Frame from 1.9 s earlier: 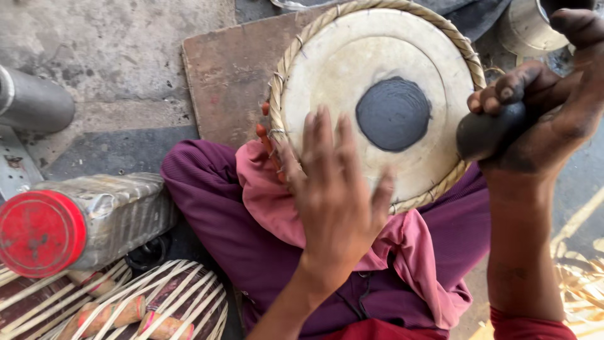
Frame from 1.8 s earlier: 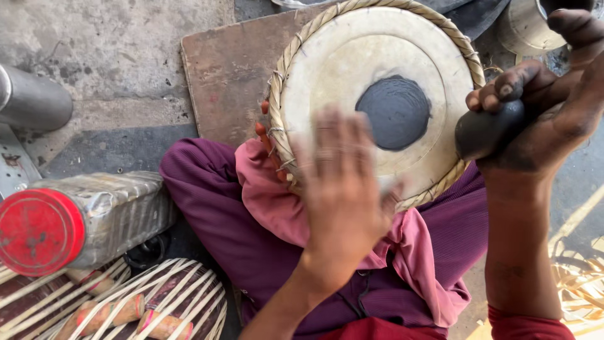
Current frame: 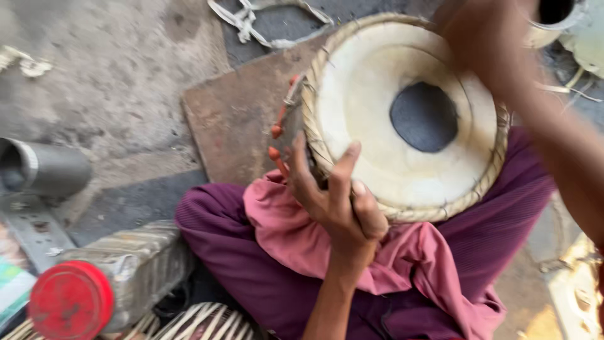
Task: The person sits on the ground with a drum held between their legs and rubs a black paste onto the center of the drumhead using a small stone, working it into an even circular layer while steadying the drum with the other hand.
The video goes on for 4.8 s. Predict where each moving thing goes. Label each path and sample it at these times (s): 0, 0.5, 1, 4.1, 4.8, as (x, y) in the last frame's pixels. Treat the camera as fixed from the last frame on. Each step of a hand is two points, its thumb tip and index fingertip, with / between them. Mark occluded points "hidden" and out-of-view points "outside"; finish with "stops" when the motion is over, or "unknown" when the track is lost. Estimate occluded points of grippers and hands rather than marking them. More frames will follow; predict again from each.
tabla drum with cream head and black center: (404, 118) (402, 95) (423, 89) (401, 102) (402, 98)
smooth black polishing stone: hidden (437, 90) (431, 109) hidden hidden
left hand: (375, 175)/(364, 129) (381, 150)/(373, 116) (387, 143)/(378, 110) (359, 128)/(336, 106) (353, 112)/(332, 100)

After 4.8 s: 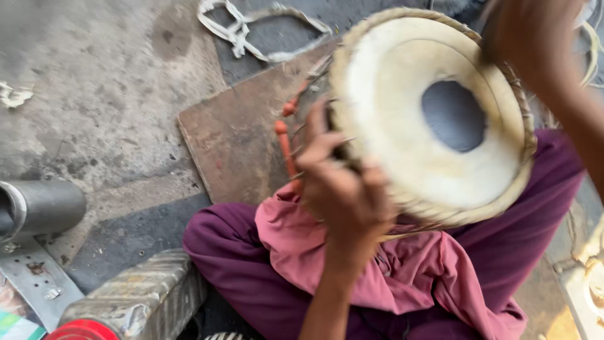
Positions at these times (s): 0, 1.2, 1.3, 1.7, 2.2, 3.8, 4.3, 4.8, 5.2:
tabla drum with cream head and black center: (425, 121) (415, 93) (430, 110) (423, 96) (394, 153) (375, 144) (370, 148) (369, 151) (374, 146)
smooth black polishing stone: hidden (490, 129) (485, 131) (469, 141) hidden hidden hidden (471, 114) (471, 114)
left hand: (374, 138)/(349, 125) (395, 116)/(369, 98) (386, 127)/(358, 110) (374, 164)/(344, 143) (335, 232)/(300, 208) (343, 124)/(332, 107) unknown

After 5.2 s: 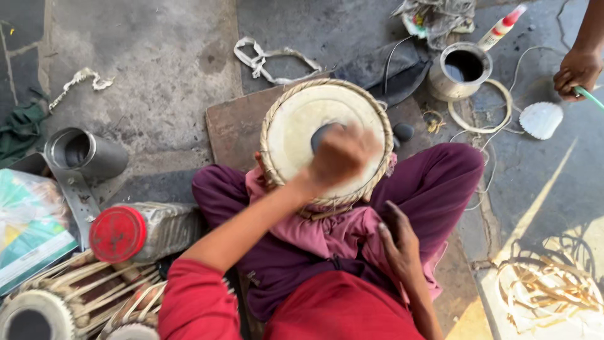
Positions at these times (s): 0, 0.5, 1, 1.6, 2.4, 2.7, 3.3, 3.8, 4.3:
tabla drum with cream head and black center: (327, 144) (333, 145) (330, 148) (318, 141) (299, 135) (297, 136) (298, 142) (292, 139) (301, 135)
left hand: (350, 127)/(347, 127) (293, 93)/(289, 94) (331, 120)/(325, 128) (299, 82)/(296, 89) (299, 99)/(297, 106) (285, 100)/(284, 106) (276, 113)/(276, 118) (297, 129)/(297, 134) (266, 110)/(267, 116)
right hand: (383, 213)/(390, 188) (360, 231)/(371, 181) (396, 173)/(412, 141) (372, 144)/(380, 124) (349, 137)/(363, 116) (347, 141)/(363, 119) (346, 151)/(364, 128) (345, 152)/(361, 132) (350, 149)/(363, 127)

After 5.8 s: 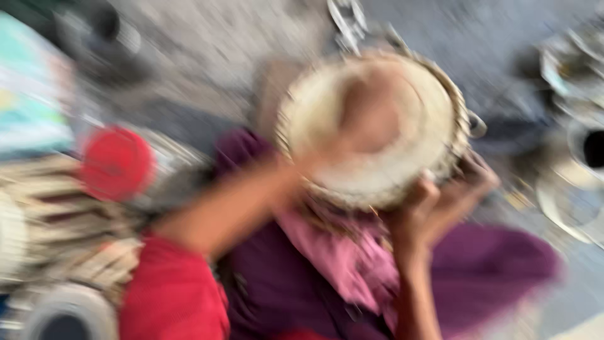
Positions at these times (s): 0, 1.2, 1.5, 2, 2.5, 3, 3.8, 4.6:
tabla drum with cream head and black center: (374, 132) (383, 139) (384, 138) (385, 147) (378, 146) (399, 163) (416, 171) (416, 171)
smooth black polishing stone: (488, 188) (488, 188) (488, 188) (488, 188) (488, 188) (488, 188) (457, 218) (480, 212)
left hand: (370, 66)/(368, 73) (387, 60)/(385, 67) (380, 49)/(378, 57) (367, 41)/(366, 42) (395, 127)/(398, 116) (368, 86)/(369, 57) (371, 200)/(331, 170) (347, 232)/(341, 212)
right hand: (434, 183)/(460, 170) (459, 189)/(459, 183) (461, 194)/(463, 187) (452, 204)/(462, 193) (453, 206)/(455, 207) (467, 230)/(475, 227) (477, 186)/(545, 166) (469, 177)/(545, 144)

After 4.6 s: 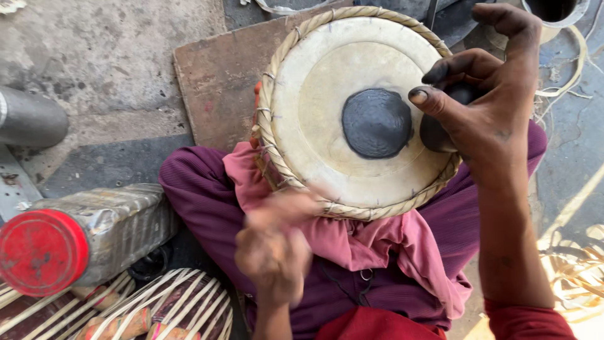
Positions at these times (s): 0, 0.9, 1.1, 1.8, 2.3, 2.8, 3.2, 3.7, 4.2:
tabla drum with cream head and black center: (361, 113) (399, 93) (406, 84) (395, 68) (388, 66) (393, 91) (355, 116) stops
smooth black polishing stone: (445, 121) (431, 71) (447, 58) (475, 35) (461, 39) (479, 38) (492, 50) (500, 82) (509, 115)
left hand: (310, 209)/(295, 192) (378, 163)/(370, 125) (388, 146)/(382, 107) (381, 106)/(379, 75) (358, 106)/(358, 84) (339, 148)/(340, 112) (294, 192)/(294, 157) (284, 208)/(288, 172) (289, 203)/(291, 167)
right hand: (417, 92)/(482, 21) (418, 60)/(443, 39) (424, 49)/(461, 27) outside (455, 5)/(468, 26) (467, 20)/(482, 29) (516, 29)/(509, 35) (502, 53)/(486, 60) (530, 75)/(498, 85)

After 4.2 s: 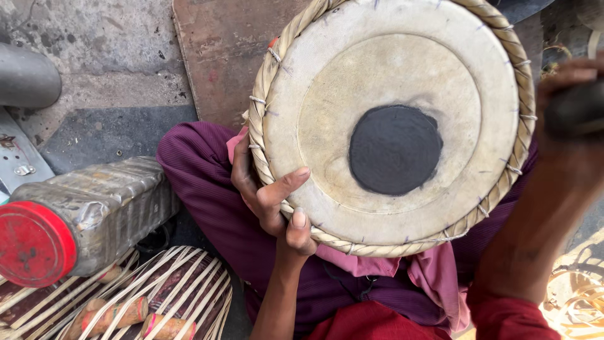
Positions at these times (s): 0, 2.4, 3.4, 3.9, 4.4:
tabla drum with cream head and black center: (391, 118) (439, 93) (383, 105) (349, 85) (317, 82)
left hand: (297, 213)/(302, 168) (376, 163)/(376, 117) (387, 127)/(387, 112) (435, 105)/(445, 93) (270, 16)/outside

